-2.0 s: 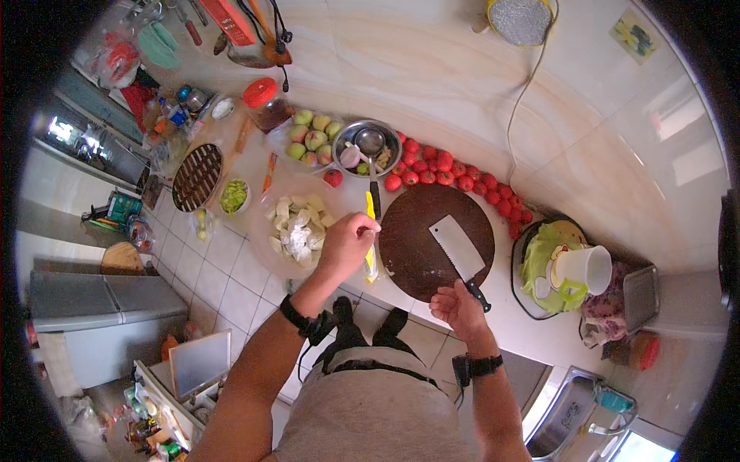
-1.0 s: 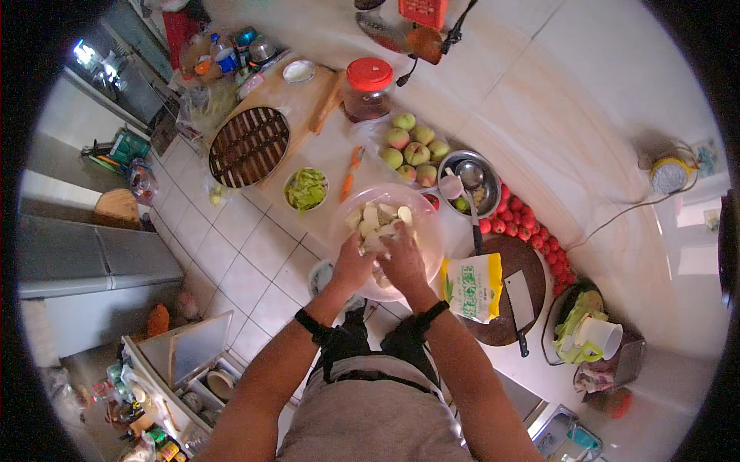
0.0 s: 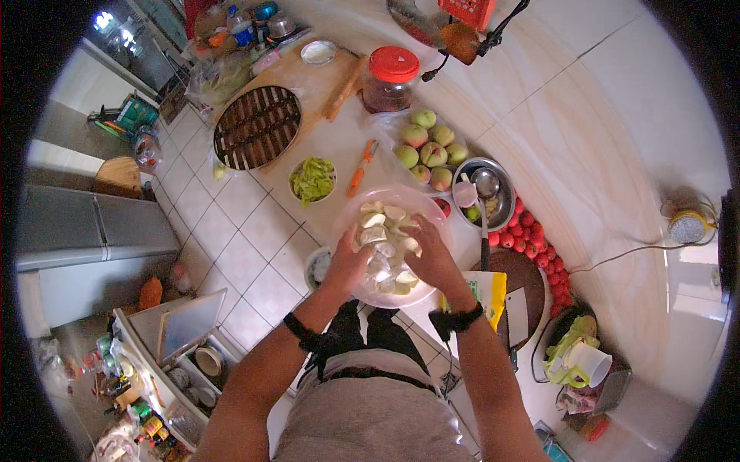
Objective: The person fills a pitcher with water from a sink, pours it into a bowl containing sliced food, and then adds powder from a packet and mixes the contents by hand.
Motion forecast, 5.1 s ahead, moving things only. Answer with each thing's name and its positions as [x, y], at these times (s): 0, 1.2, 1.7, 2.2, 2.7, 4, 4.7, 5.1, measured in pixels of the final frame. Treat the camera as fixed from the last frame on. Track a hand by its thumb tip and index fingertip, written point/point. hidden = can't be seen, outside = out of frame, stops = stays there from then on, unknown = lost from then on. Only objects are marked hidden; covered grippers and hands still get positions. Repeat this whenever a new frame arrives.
pink plastic bowl: [391, 246] [391, 246] [391, 246] [391, 246] [391, 246] [395, 261] [392, 261] [396, 268]
pale sliced vegetable chunks: [387, 244] [386, 253] [391, 253] [392, 253] [394, 250] [390, 260] stops
left hand: [366, 245]/[356, 227] [379, 240]/[371, 236] [376, 253]/[376, 251] [382, 244]/[388, 245] [378, 248]/[366, 241] [391, 244]/[384, 225] [375, 236]/[373, 238] [367, 266]/[365, 253]
right hand: [403, 257]/[402, 228] [397, 254]/[408, 238] [405, 267]/[422, 251] [401, 272]/[407, 254] [401, 264]/[408, 233] [392, 265]/[402, 233] [382, 264]/[408, 233] [408, 282]/[421, 252]

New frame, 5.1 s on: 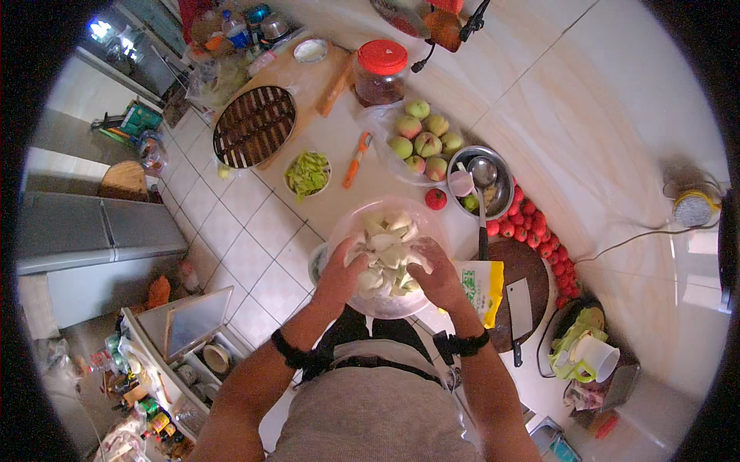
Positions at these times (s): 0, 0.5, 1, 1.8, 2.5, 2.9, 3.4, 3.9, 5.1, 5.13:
pink plastic bowl: [387, 256] [409, 249] [426, 251] stops
pale sliced vegetable chunks: [386, 252] [406, 242] [410, 237] [410, 240] [408, 245] [408, 245] [406, 249] [403, 248] [409, 248] [410, 248]
left hand: [362, 256]/[362, 243] [387, 221]/[383, 208] [398, 227]/[394, 224] [394, 225]/[391, 235] [387, 237]/[380, 228] [405, 221]/[390, 220] [382, 249]/[378, 234] [404, 232]/[409, 229] [386, 247]/[391, 238] [385, 248]/[389, 239]
right hand: [406, 273]/[420, 242] [410, 271]/[433, 257] [406, 240]/[440, 222] [409, 246]/[427, 237] [426, 253]/[437, 228] [409, 237]/[426, 209] [424, 270]/[437, 245] [405, 259]/[419, 231] [432, 264]/[434, 246] [435, 263]/[436, 246]

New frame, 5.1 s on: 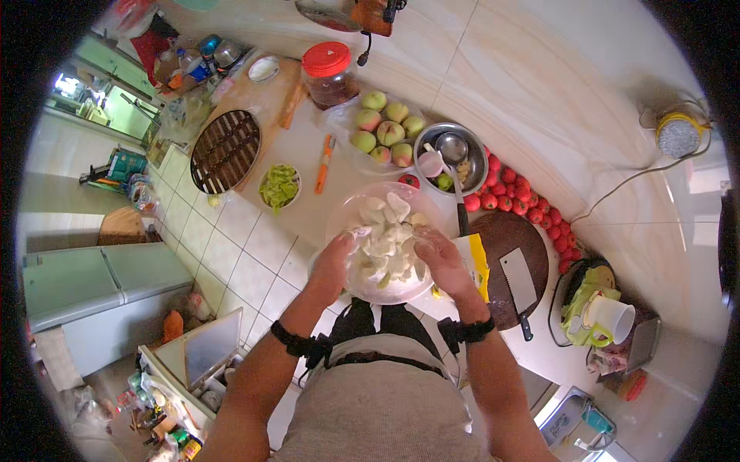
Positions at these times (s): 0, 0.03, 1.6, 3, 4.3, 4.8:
left hand: [360, 242]/[367, 232] [358, 243]/[365, 233] [359, 221]/[377, 229] [367, 240]/[355, 226] [357, 217]/[361, 221] [350, 236]/[356, 233]
right hand: [412, 251]/[413, 233] [415, 249]/[415, 232] [394, 238]/[416, 231] [390, 270]/[392, 243] [380, 242]/[403, 216] [412, 247]/[410, 235]

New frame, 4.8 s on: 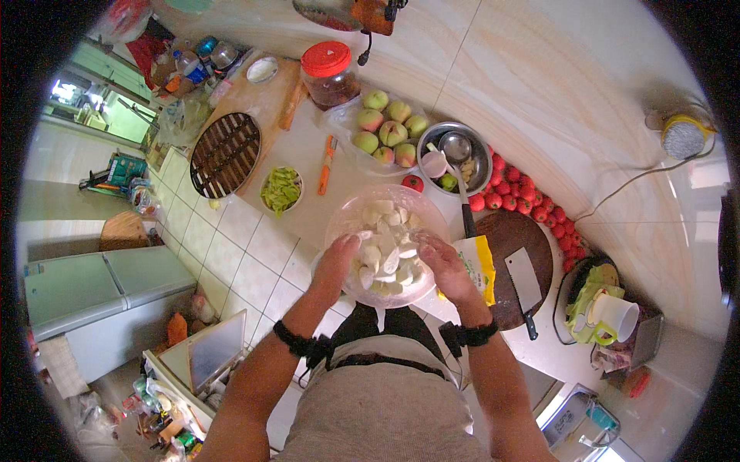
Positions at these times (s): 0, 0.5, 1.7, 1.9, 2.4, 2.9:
left hand: [354, 240]/[359, 236] [367, 226]/[379, 237] [359, 232]/[382, 241] [350, 237]/[371, 239] [367, 238]/[368, 223] [343, 266]/[339, 252]
right hand: [417, 249]/[414, 237] [401, 241]/[418, 230] [402, 254]/[406, 242] [420, 246]/[412, 236] [398, 244]/[408, 225] [411, 289]/[406, 278]

